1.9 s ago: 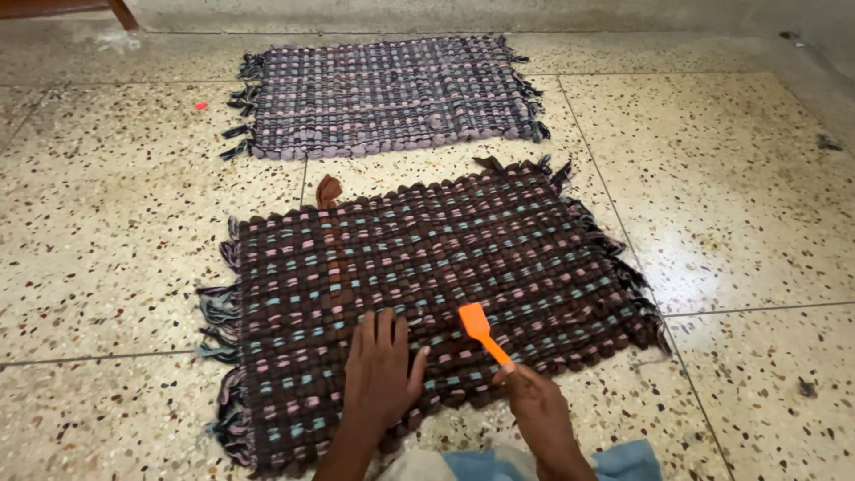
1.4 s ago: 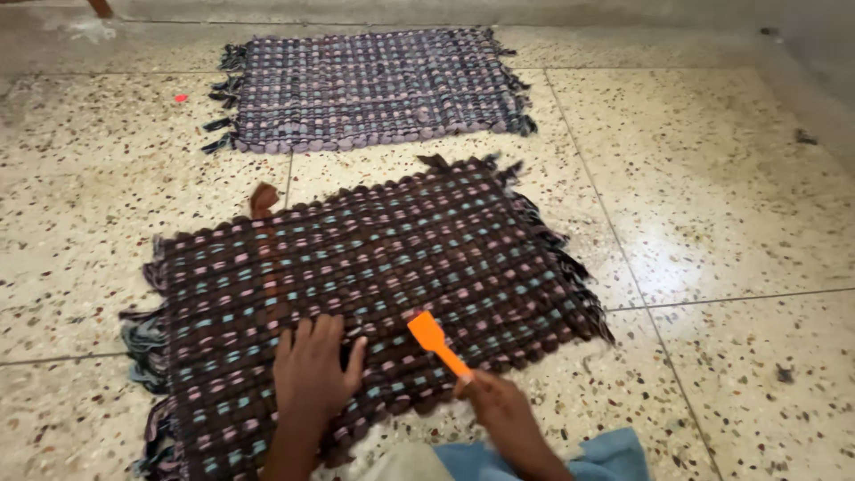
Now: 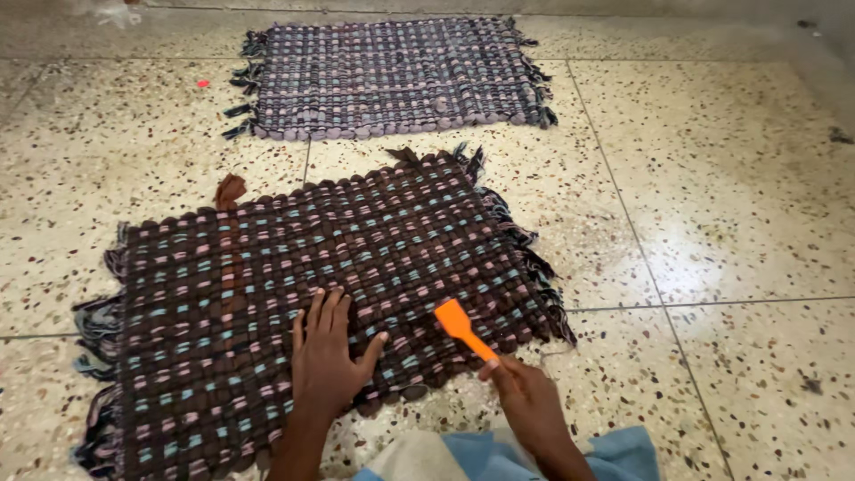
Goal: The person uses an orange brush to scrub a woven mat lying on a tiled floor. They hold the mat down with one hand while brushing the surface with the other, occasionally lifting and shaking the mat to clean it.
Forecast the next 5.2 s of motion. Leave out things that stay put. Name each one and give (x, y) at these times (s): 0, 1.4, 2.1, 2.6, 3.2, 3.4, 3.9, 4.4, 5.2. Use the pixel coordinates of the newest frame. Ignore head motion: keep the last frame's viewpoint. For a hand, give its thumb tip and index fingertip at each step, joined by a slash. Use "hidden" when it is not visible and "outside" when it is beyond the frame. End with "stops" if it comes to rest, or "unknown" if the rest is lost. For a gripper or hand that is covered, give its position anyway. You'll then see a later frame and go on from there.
orange scrub brush: (470, 338) (496, 331) (490, 346) (503, 340) (526, 334) (579, 321) (586, 311) (541, 315) (444, 327)
left hand: (382, 335)/(343, 298) (378, 329)/(342, 296) (379, 330)/(345, 299) (374, 327)/(342, 300) (371, 324)/(342, 298) (372, 326)/(343, 300) (373, 328)/(345, 302) (382, 333)/(348, 300) (397, 370)/(356, 322)
right hand: (492, 364)/(484, 380) (517, 358)/(513, 382) (513, 367)/(522, 393) (520, 358)/(530, 391) (549, 357)/(559, 380) (588, 343)/(595, 380) (595, 332)/(600, 362) (552, 346)/(549, 373) (456, 363)/(460, 375)

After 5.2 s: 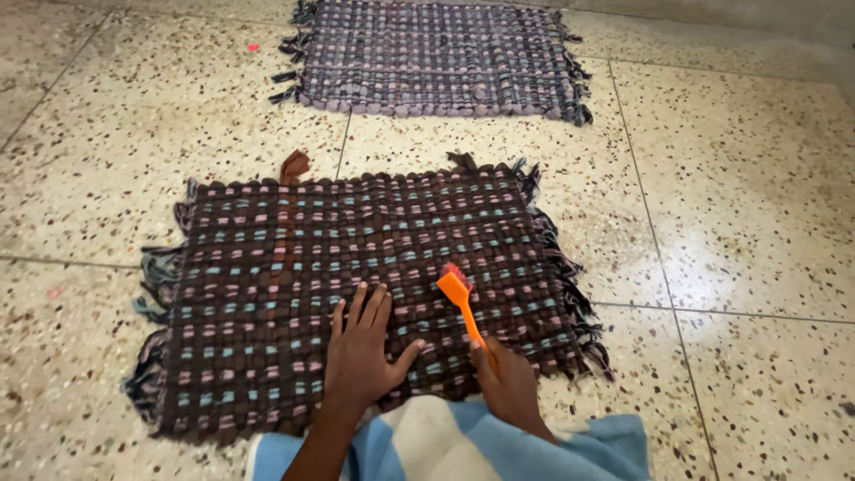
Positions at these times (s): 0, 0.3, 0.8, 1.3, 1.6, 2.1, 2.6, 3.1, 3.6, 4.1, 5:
orange scrub brush: (466, 309) (472, 308) (472, 310) (471, 305) (509, 285) (523, 300) (560, 300) (541, 297) (540, 302) (535, 298) (515, 291)
left hand: (419, 344)/(385, 295) (421, 344)/(386, 297) (418, 346)/(385, 296) (421, 344)/(386, 294) (419, 344)/(386, 295) (415, 337)/(389, 293) (415, 338)/(387, 293) (416, 338)/(387, 293) (416, 336)/(389, 295) (416, 337)/(388, 294) (432, 336)/(401, 287)
right hand: (475, 344)/(477, 356) (482, 343)/(482, 364) (486, 337)/(488, 366) (490, 326)/(500, 354) (526, 306)/(528, 333) (525, 328)/(516, 344) (557, 325)/(551, 345) (551, 325)/(537, 345) (558, 328)/(541, 345) (554, 329)/(545, 342) (531, 328)/(536, 329)

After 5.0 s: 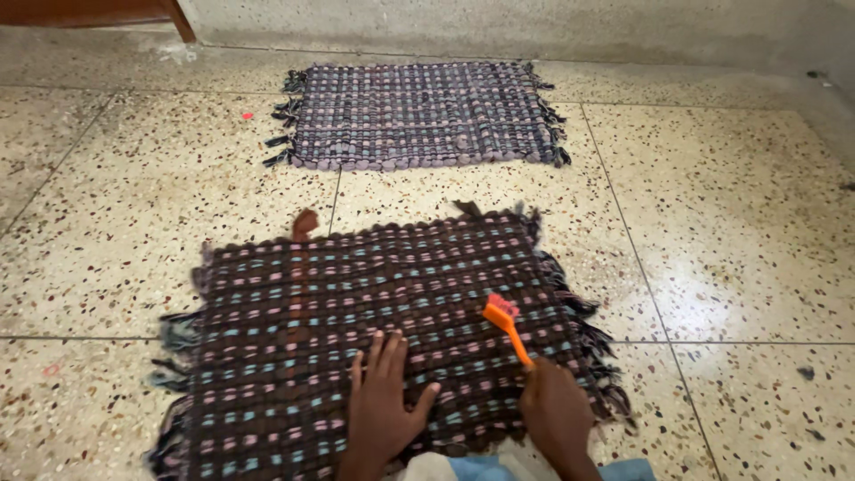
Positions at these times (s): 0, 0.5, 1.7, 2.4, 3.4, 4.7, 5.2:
orange scrub brush: (513, 334) (528, 332) (520, 370) (513, 381) (492, 354) (486, 327) (442, 357)
dark brown woven mat: (386, 338) (446, 321) (487, 299) stops
left hand: (436, 384)/(403, 337) (439, 364)/(417, 329) (404, 369)/(383, 327) (405, 367)/(386, 324) (402, 366)/(383, 326) (383, 370)/(368, 335) (365, 366)/(357, 334)
right hand: (532, 370)/(537, 371) (540, 379)/(542, 369) (523, 390)/(532, 398) (523, 398)/(539, 400) (509, 374)/(508, 374) (494, 353)/(499, 346) (451, 382)/(454, 384)

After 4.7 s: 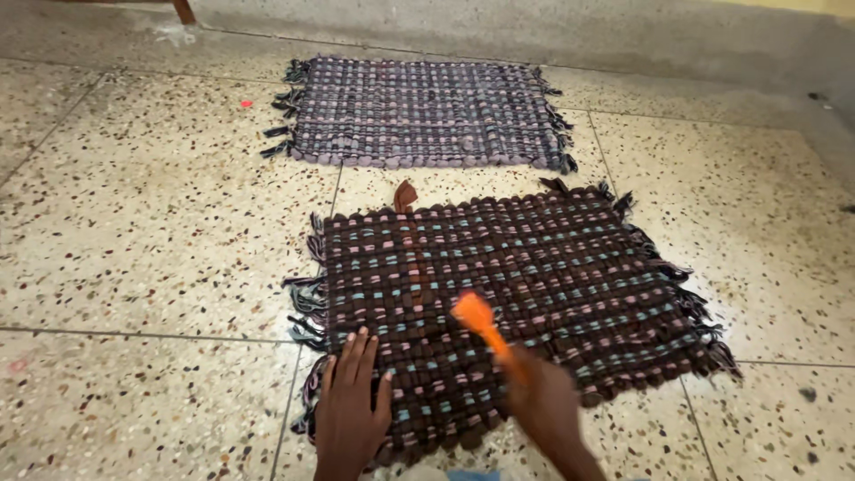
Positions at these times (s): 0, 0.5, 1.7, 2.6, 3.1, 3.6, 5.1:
orange scrub brush: (492, 334) (446, 364) (448, 398) (420, 387) (476, 364) (502, 379) (463, 369)
left hand: (385, 377)/(370, 340) (367, 373)/(358, 339) (358, 387)/(359, 341) (346, 368)/(344, 341) (357, 374)/(347, 341) (362, 371)/(354, 338) (385, 375)/(366, 342)
right hand: (500, 361)/(504, 353) (456, 390)/(458, 392) (464, 416)/(466, 428) (440, 410)/(441, 412) (483, 392)/(486, 391) (514, 402)/(520, 405) (482, 399)/(473, 399)

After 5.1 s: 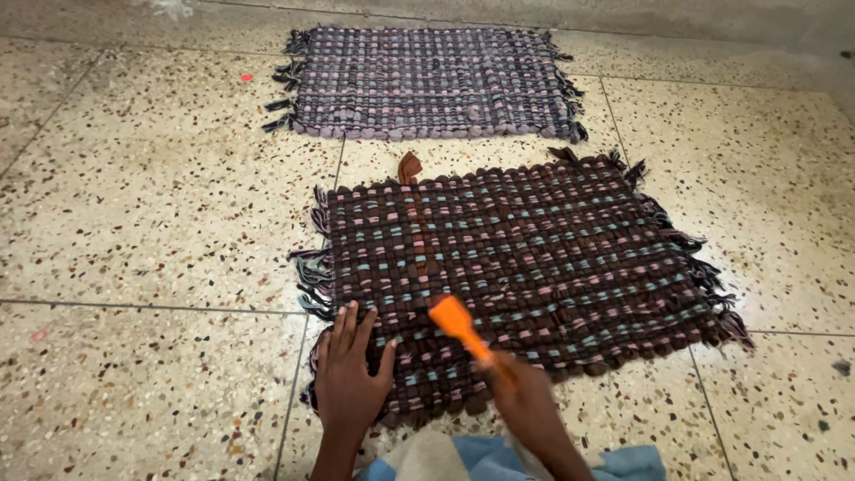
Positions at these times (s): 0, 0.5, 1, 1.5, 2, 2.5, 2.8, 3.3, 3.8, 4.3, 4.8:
orange scrub brush: (469, 338) (516, 330) (545, 322) (507, 346) (493, 365) (482, 350) (509, 331) (562, 342) (414, 335) (415, 340) (369, 324)
dark brown woven mat: (498, 274) (498, 274) (498, 274) (496, 288) (502, 305) stops
left hand: (390, 345)/(371, 312) (389, 345)/(369, 312) (388, 345)/(369, 314) (377, 349)/(364, 321) (363, 358)/(347, 326) (364, 352)/(345, 322) (361, 351)/(344, 320) (364, 351)/(343, 320) (419, 334)/(419, 354) (416, 344)/(417, 370) (368, 325)/(355, 350)
right hand: (488, 367)/(479, 368) (526, 359)/(516, 363) (545, 359)/(546, 358) (515, 379)/(526, 375) (496, 399)/(500, 406) (503, 364)/(503, 390) (526, 356)/(522, 377) (566, 366)/(568, 382) (418, 373)/(405, 377) (461, 376)/(469, 334) (457, 374)/(458, 335)

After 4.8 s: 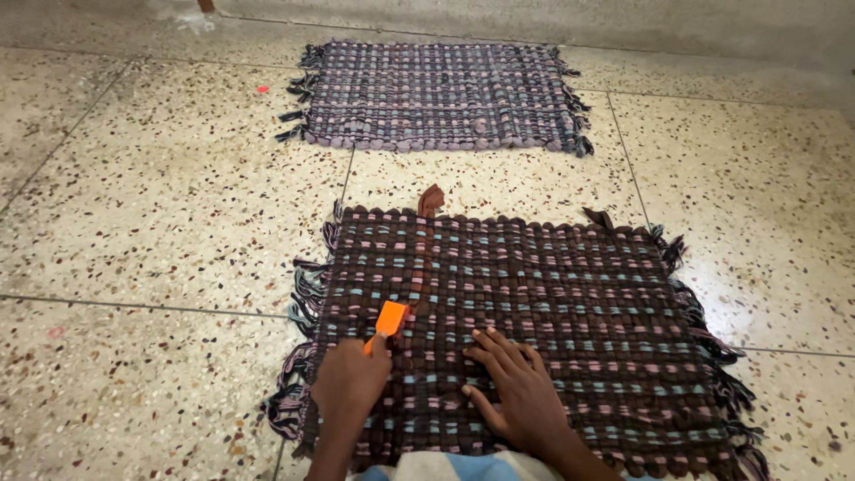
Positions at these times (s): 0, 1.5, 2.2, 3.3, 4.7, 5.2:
orange scrub brush: (381, 335) (379, 337) (344, 318) (365, 295) (363, 276) (399, 283)
left hand: (381, 336)/(367, 360) (379, 339)/(369, 351) (342, 325)/(331, 340) (372, 302)/(360, 318) (367, 287)/(358, 301) (393, 291)/(382, 295)
right hand: (467, 390)/(469, 350) (472, 386)/(472, 351) (472, 385)/(472, 353) (471, 373)/(479, 346) (480, 361)/(482, 341) (478, 361)/(481, 344)

